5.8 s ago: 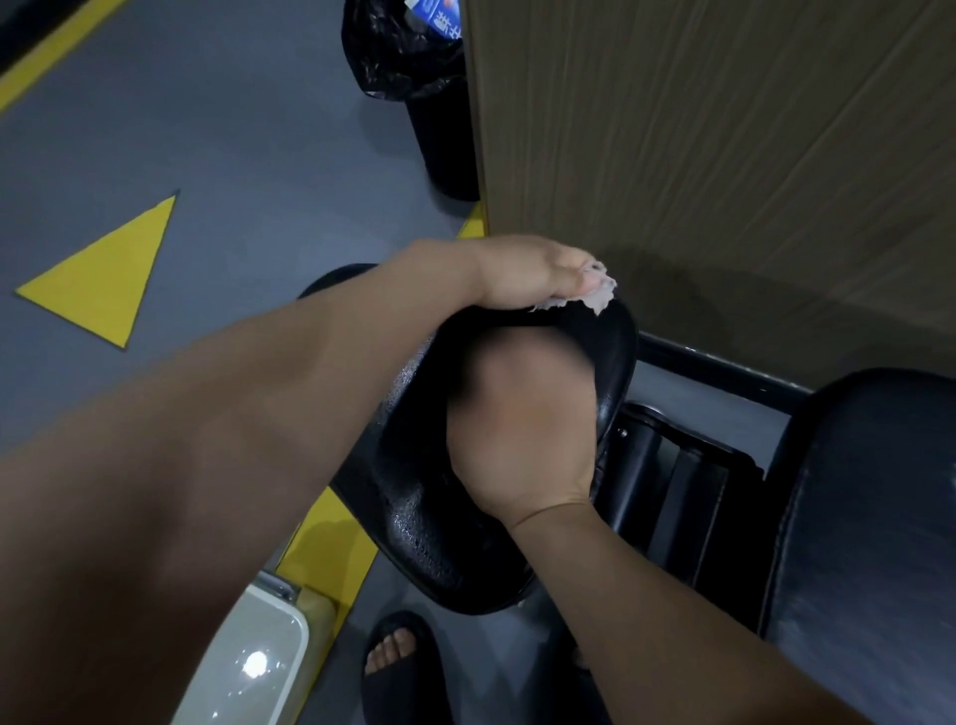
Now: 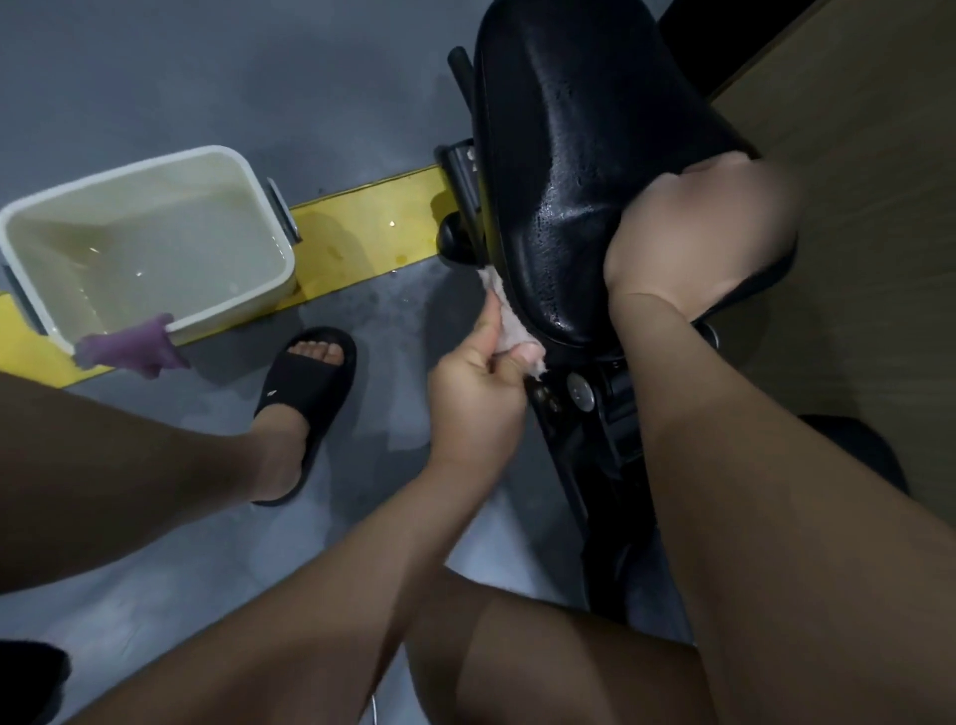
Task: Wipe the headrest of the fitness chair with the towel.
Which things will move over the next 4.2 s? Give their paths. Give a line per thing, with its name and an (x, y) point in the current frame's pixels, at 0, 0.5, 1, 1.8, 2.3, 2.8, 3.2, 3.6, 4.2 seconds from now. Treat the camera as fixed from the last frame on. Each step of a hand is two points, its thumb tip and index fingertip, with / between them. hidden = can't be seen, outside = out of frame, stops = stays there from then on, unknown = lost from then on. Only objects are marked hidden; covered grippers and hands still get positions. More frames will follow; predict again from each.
small white towel: (511, 324) (526, 341) (481, 115) (535, 134) (511, 182) (694, 380) (773, 305) (716, 230) hidden
left hand: (518, 346)/(483, 291) (538, 352)/(506, 312) (492, 121)/(484, 117) (473, 222)/(533, 134) (523, 182)/(480, 230) (631, 302)/(647, 331) (580, 212)/(603, 216) (534, 275)/(568, 158) (528, 256)/(571, 160)

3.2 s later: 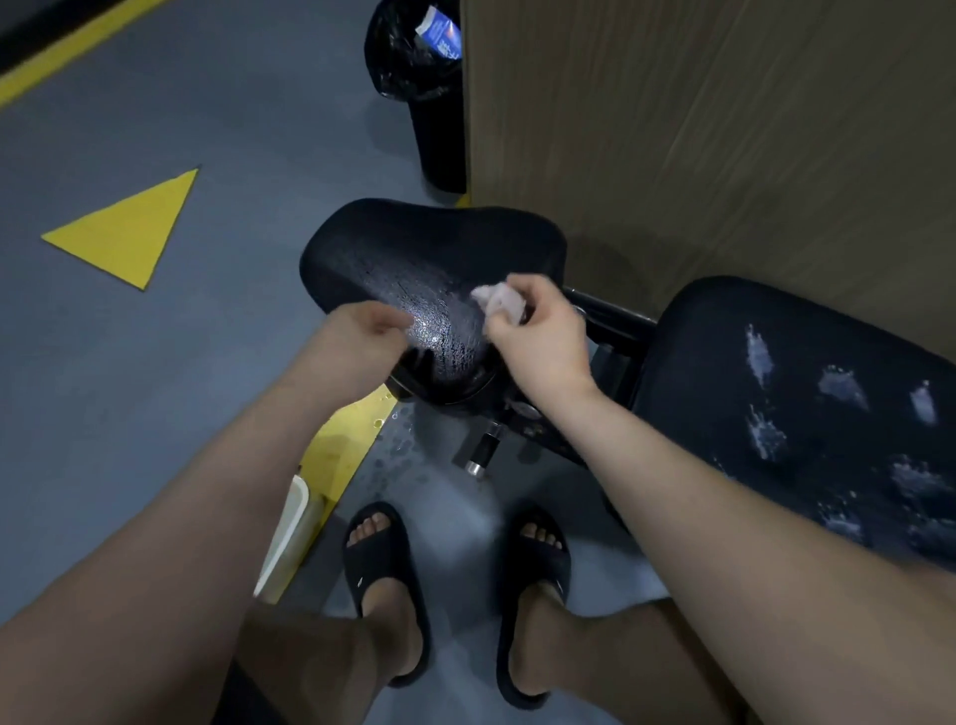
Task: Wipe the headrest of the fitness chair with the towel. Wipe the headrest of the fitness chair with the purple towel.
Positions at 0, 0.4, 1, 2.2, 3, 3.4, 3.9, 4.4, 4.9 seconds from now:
small white towel: (499, 302) (469, 284) hidden (534, 339) (498, 400) (476, 405) (588, 395) (708, 383) (708, 383)
left hand: (399, 331)/(415, 321) (417, 374)/(388, 303) (406, 367)/(391, 302) (452, 364)/(422, 296) (444, 369)/(421, 300) (446, 371)/(425, 301) (460, 368)/(444, 321) (305, 356)/(286, 329) (143, 632)/(148, 620)
right hand: (493, 310)/(498, 282) (477, 308)/(469, 299) (443, 378)/(431, 370) (537, 344)/(520, 341) (502, 401)/(485, 402) (482, 404)/(465, 409) (686, 353)/(677, 358) (501, 387)/(501, 364) (238, 554)/(237, 562)

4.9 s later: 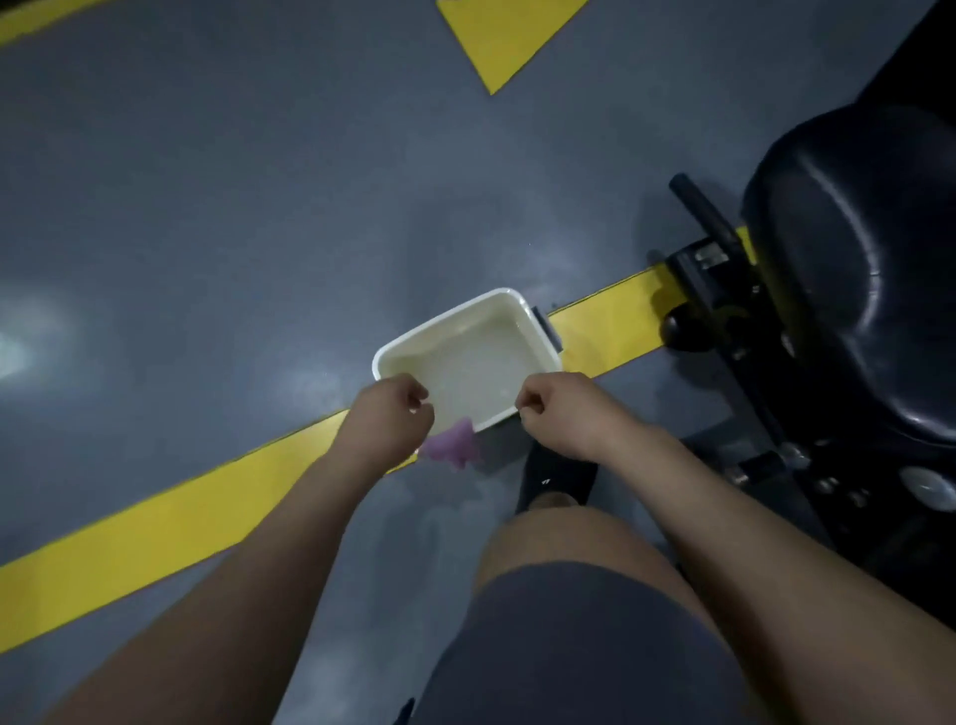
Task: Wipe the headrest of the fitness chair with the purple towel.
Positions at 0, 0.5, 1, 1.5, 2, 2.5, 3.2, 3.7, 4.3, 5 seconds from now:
purple towel: (450, 444) (466, 426) (727, 264) outside outside outside outside outside (936, 412) outside
left hand: (423, 409)/(424, 400) (464, 430)/(454, 444) (694, 231)/(701, 257) outside outside outside outside outside outside (873, 319)/(909, 222)
right hand: (529, 405)/(519, 409) (539, 413)/(538, 425) (729, 256)/(716, 276) outside outside outside outside outside (939, 464)/(927, 434) outside

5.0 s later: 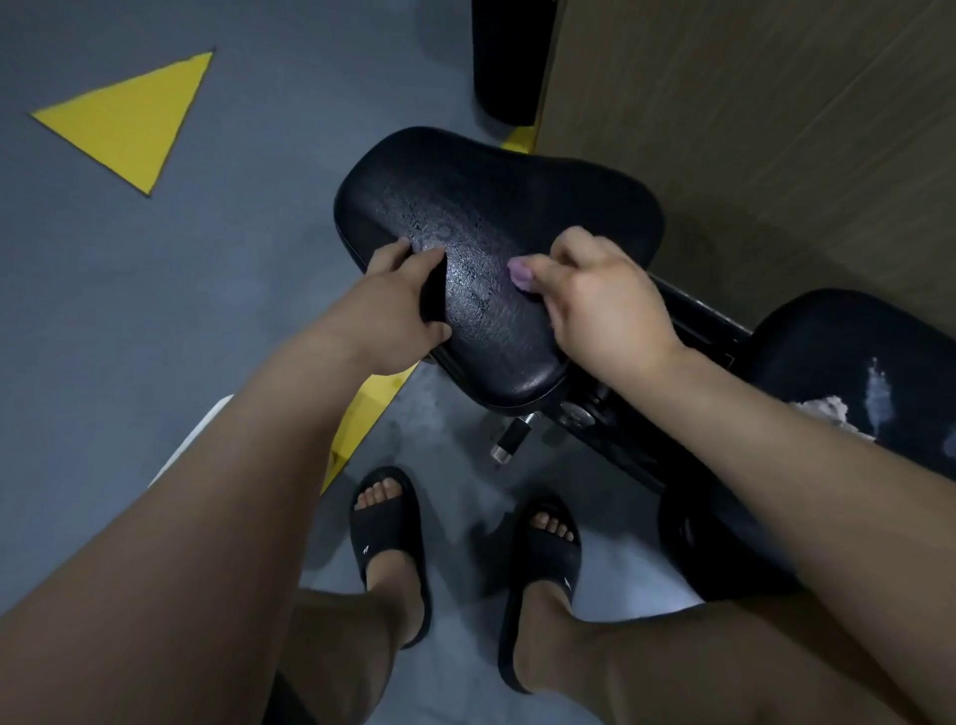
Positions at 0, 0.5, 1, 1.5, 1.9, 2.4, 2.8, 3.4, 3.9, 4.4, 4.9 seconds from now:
purple towel: (521, 274) (485, 273) (519, 238) (555, 210) (552, 199) (533, 191) (478, 137) (487, 141) (515, 142) (541, 164) (466, 151)
left hand: (446, 325)/(434, 238) (427, 330)/(433, 243) (434, 314)/(421, 237) (483, 325)/(444, 229) (491, 315)/(432, 221) (492, 315)/(434, 220) (493, 314)/(432, 219) (493, 313)/(433, 217) (494, 313)/(435, 219) (485, 313)/(436, 219) (468, 317)/(417, 224)
right hand: (530, 273)/(525, 264) (492, 272)/(483, 263) (523, 239)/(519, 229) (571, 212)/(551, 212) (557, 205)/(546, 211) (558, 196)/(532, 189) (500, 143)/(477, 149) (494, 142)/(481, 148) (518, 143)/(507, 148) (556, 162)/(538, 168) (498, 152)/(467, 148)

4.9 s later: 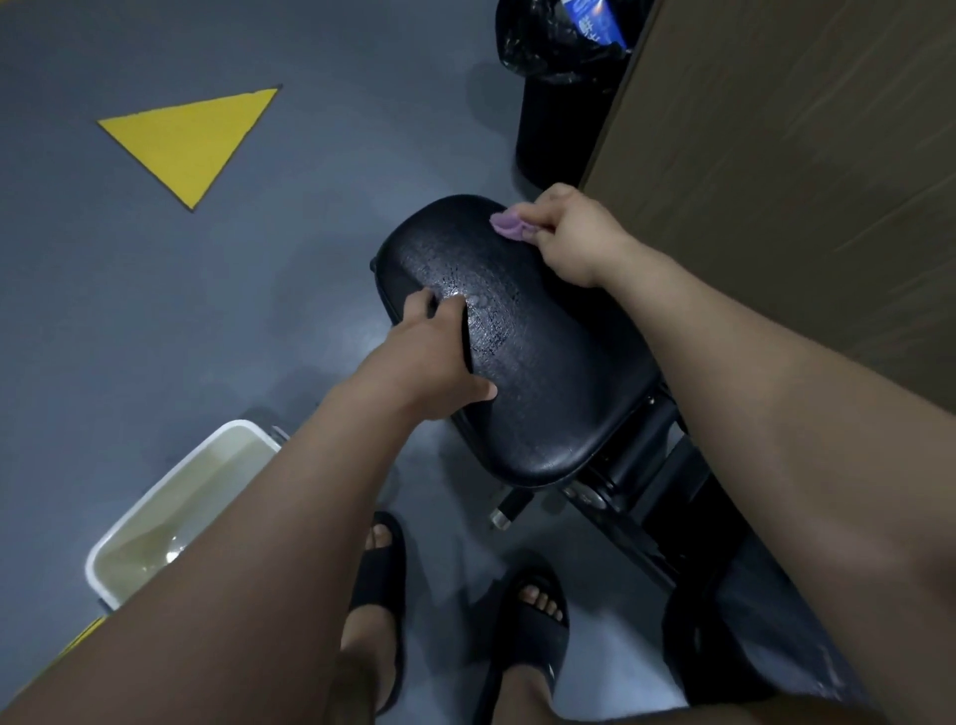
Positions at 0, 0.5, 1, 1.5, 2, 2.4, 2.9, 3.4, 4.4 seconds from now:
purple towel: (511, 226) (529, 322) (493, 283) (477, 236) (482, 324) (449, 211) (440, 249) (419, 228) (408, 250)
left hand: (494, 388)/(455, 289) (489, 387)/(441, 286) (491, 386)/(434, 284) (490, 385)/(425, 286) (492, 389)/(424, 289) (492, 386)/(423, 287) (492, 388)/(426, 291) (490, 387)/(426, 303) (460, 392)/(412, 325)
right hand: (542, 231)/(512, 223) (561, 324)/(527, 316) (514, 281)/(497, 284) (496, 236)/(478, 242) (505, 326)/(480, 318) (468, 213)/(451, 222) (463, 247)/(443, 249) (443, 227)/(422, 237) (436, 248)/(411, 250)

